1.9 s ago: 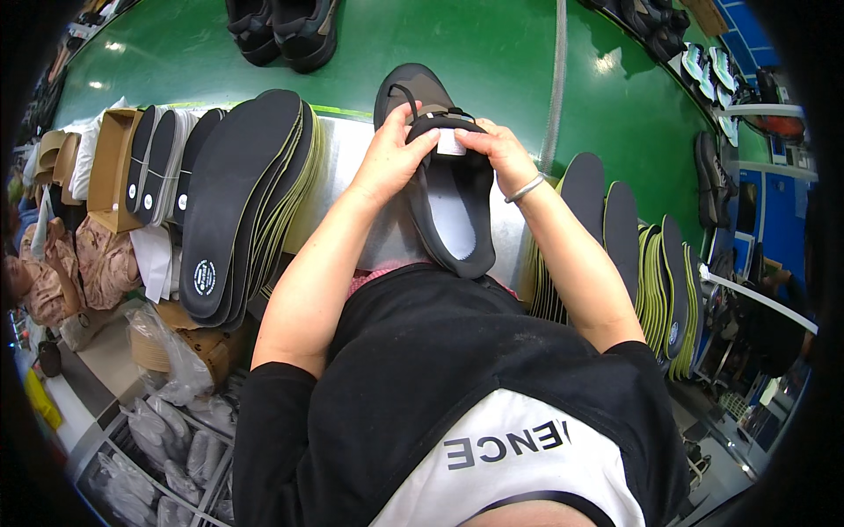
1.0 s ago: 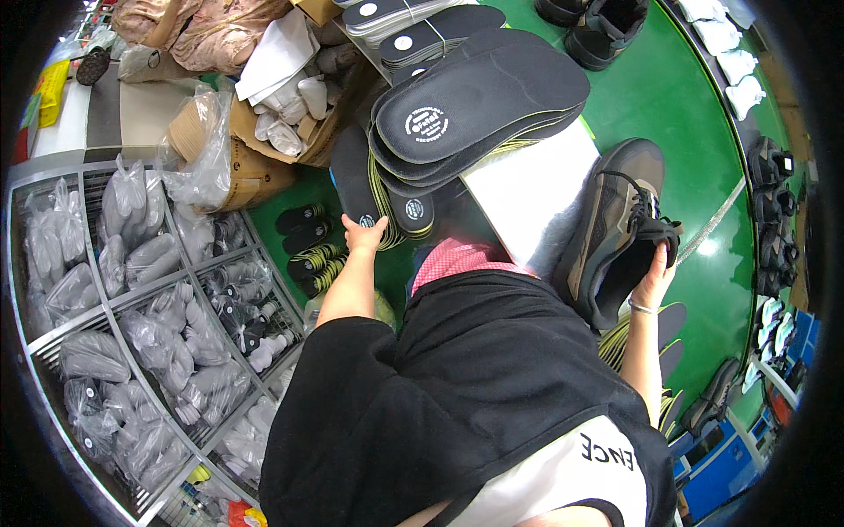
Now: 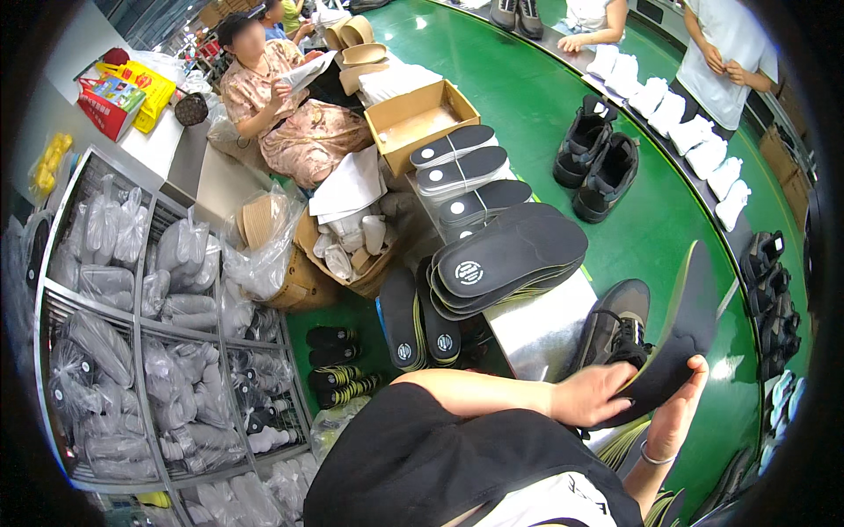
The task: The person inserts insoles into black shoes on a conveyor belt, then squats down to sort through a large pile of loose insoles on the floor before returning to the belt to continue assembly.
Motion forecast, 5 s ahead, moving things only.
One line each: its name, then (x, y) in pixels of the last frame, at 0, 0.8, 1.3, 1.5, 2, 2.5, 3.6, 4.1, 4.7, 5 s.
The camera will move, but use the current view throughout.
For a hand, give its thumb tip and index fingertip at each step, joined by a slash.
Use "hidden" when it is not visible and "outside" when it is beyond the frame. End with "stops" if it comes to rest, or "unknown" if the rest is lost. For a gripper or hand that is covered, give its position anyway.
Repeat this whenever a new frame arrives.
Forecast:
black insole with green underside: (677, 336) (646, 376) (622, 417) (618, 411) (623, 385) (621, 407) hidden (590, 394) (586, 378) (584, 369)
left hand: (626, 404)/(633, 380) (661, 363)/(662, 344) (644, 374)/(653, 354) (657, 361)/(655, 349) (647, 343)/(646, 333) (649, 345)/(647, 339) (640, 339)/(640, 329) (637, 340)/(640, 331) (629, 341)/(632, 330) (627, 341)/(629, 331)
right hand: (680, 395)/(694, 357) (645, 408)/(637, 408) (635, 472)/(642, 476) (633, 448)/(640, 454) (617, 402)/(623, 404) (603, 447)/(627, 439) (588, 396)/(589, 394) (577, 435)/(581, 418) (567, 405)/(580, 386) (560, 383)/(577, 360)

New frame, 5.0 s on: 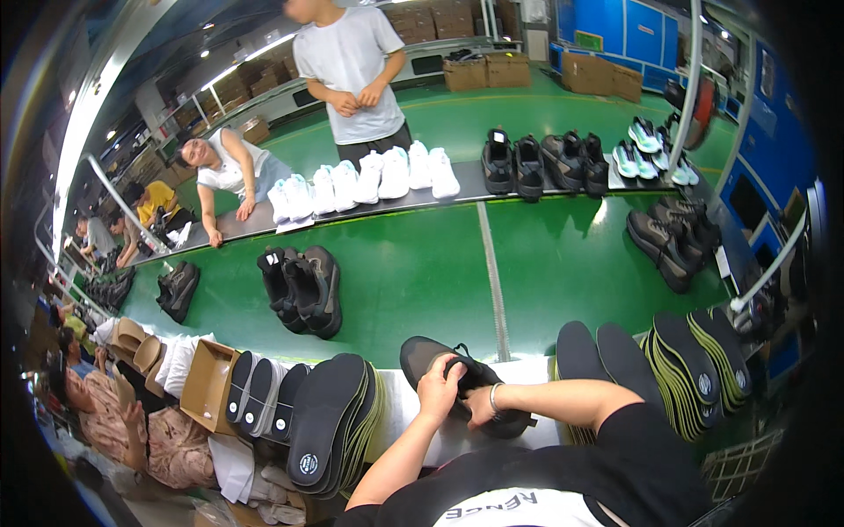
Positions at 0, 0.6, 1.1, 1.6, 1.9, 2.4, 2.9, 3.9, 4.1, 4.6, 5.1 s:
black and brown sneaker: (462, 385) (435, 386) (411, 390) (408, 400) (426, 377) (436, 382) (422, 382) stops
black insole with green underside: (463, 410) (436, 409) (436, 412) (436, 414) (436, 415) (442, 415) (427, 413) hidden hidden (427, 411) (427, 411)
black and brown sneaker: (661, 250) (661, 250) (665, 243) (644, 238) (652, 255) (557, 289) (486, 377) (486, 384) (488, 382) (490, 385) (497, 385)
left hand: (457, 365)/(452, 358) (417, 362)/(407, 346) (401, 402)/(379, 384) (393, 412)/(377, 402) (414, 393)/(403, 381) (419, 396)/(409, 375) (413, 394)/(385, 372) (479, 361)/(466, 342) (480, 359)/(467, 340) (424, 489)/(430, 488) (399, 483)/(369, 494)
right hand: (468, 430)/(463, 404) (527, 309)/(529, 308) (660, 272)/(668, 263) (666, 261)/(665, 265) (652, 273)/(659, 266) (574, 287)/(578, 283) (494, 444)/(502, 429) (496, 355)/(489, 360) (497, 355)/(491, 359) (513, 354)/(508, 349) (517, 343)/(512, 339)

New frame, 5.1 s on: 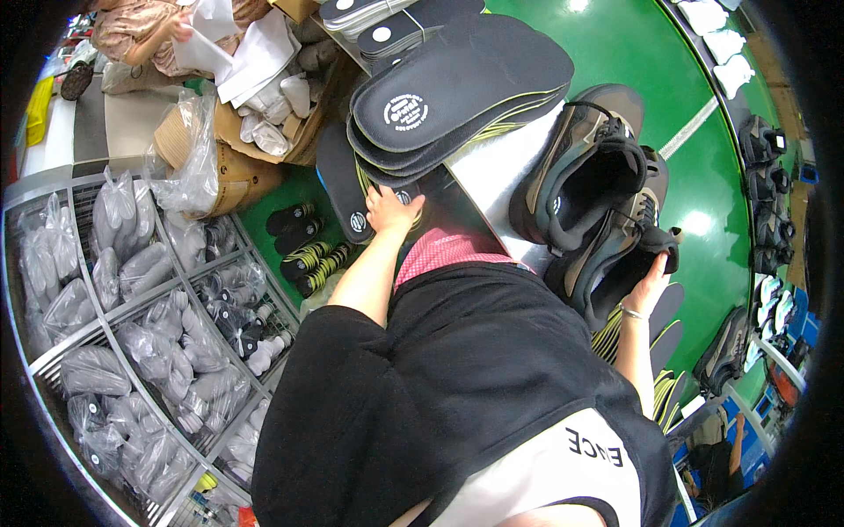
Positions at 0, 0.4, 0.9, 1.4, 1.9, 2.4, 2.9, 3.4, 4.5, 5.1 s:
black and brown sneaker: (615, 248) (616, 242) (614, 234) (674, 256) (651, 250) (631, 242) (631, 243) (635, 262) (609, 240) (611, 239)
black insole with green underside: (394, 192) (393, 196) (177, 89) (744, 298) (708, 390) (667, 376) (639, 391) (612, 335) hidden hidden
left hand: (420, 199)/(380, 181) (404, 193)/(366, 168) (252, 153)/(176, 168) (623, 335)/(640, 328) (619, 291)/(652, 288) (710, 255)/(710, 239) (663, 260)/(660, 248) (648, 245)/(645, 236) (643, 245)/(639, 235) (639, 246)/(639, 239)
right hand: (666, 253)/(660, 239) (654, 258)/(654, 246) (640, 251)/(648, 239) (672, 349)/(705, 313) (677, 400)/(675, 372) (686, 407)/(704, 386) (624, 385)/(623, 378) (581, 323)/(608, 304) (575, 240)/(576, 250) (580, 249)/(578, 249)

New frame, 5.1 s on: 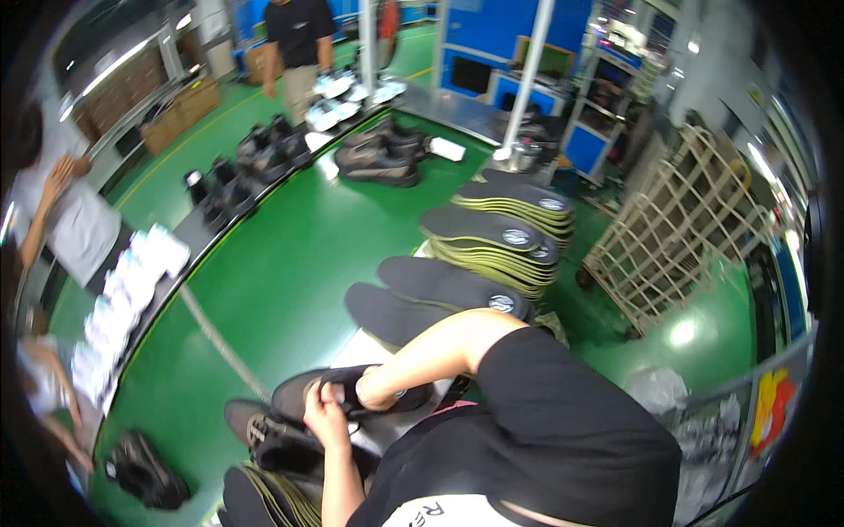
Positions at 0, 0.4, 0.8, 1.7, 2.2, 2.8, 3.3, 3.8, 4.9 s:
black and brown sneaker: (278, 441) (278, 441) (278, 441) (278, 441) (278, 441) (286, 442) (286, 437) (201, 403) (192, 395)
black and brown sneaker: (343, 393) (347, 392) (347, 390) (344, 386) (354, 391) (344, 388) (317, 393) (240, 380) (216, 356)
black insole with green underside: hidden hidden (400, 380) hidden hidden hidden hidden hidden (225, 347)
left hand: (331, 383)/(328, 379) (335, 381)/(328, 376) (332, 374)/(326, 371) (334, 374)/(334, 369) (337, 380)/(333, 374) (323, 440)/(315, 443) (338, 418)/(318, 438) (214, 395)/(216, 412) (351, 418)/(326, 410)
right hand: (370, 397)/(371, 395) (402, 393)/(399, 390) (439, 388)/(429, 384) (359, 401)/(356, 396) (368, 408)/(367, 404) (395, 418)/(390, 407) (366, 447)/(369, 435) (325, 335)/(319, 332) (414, 163)/(409, 141)

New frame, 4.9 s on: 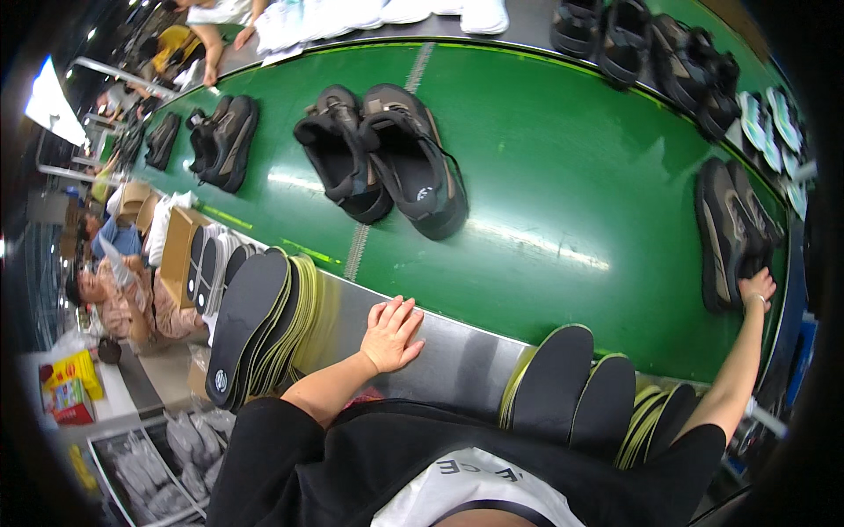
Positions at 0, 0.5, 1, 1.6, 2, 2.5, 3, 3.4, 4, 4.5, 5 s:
black and brown sneaker: (723, 235) (713, 243) (684, 191) (339, 342) (391, 339) (381, 326) (353, 339) (368, 330) stops
black and brown sneaker: (757, 221) (746, 239) (739, 183) (409, 327) (454, 346) (450, 356) (459, 343) stops
left hand: (421, 343)/(419, 312) (429, 341)/(426, 310) (446, 326)/(445, 294) (359, 420)/(326, 333) (389, 370)/(377, 317) (385, 350)/(369, 304) (394, 407)/(380, 384) (399, 409)/(392, 386) (404, 414)/(396, 391) stops
right hand: (745, 283)/(765, 267) (729, 278)/(740, 276) (699, 271)/(703, 256) (408, 400)/(432, 391) (418, 375)/(456, 372) (423, 419)/(463, 391) (444, 419)/(465, 398) stops

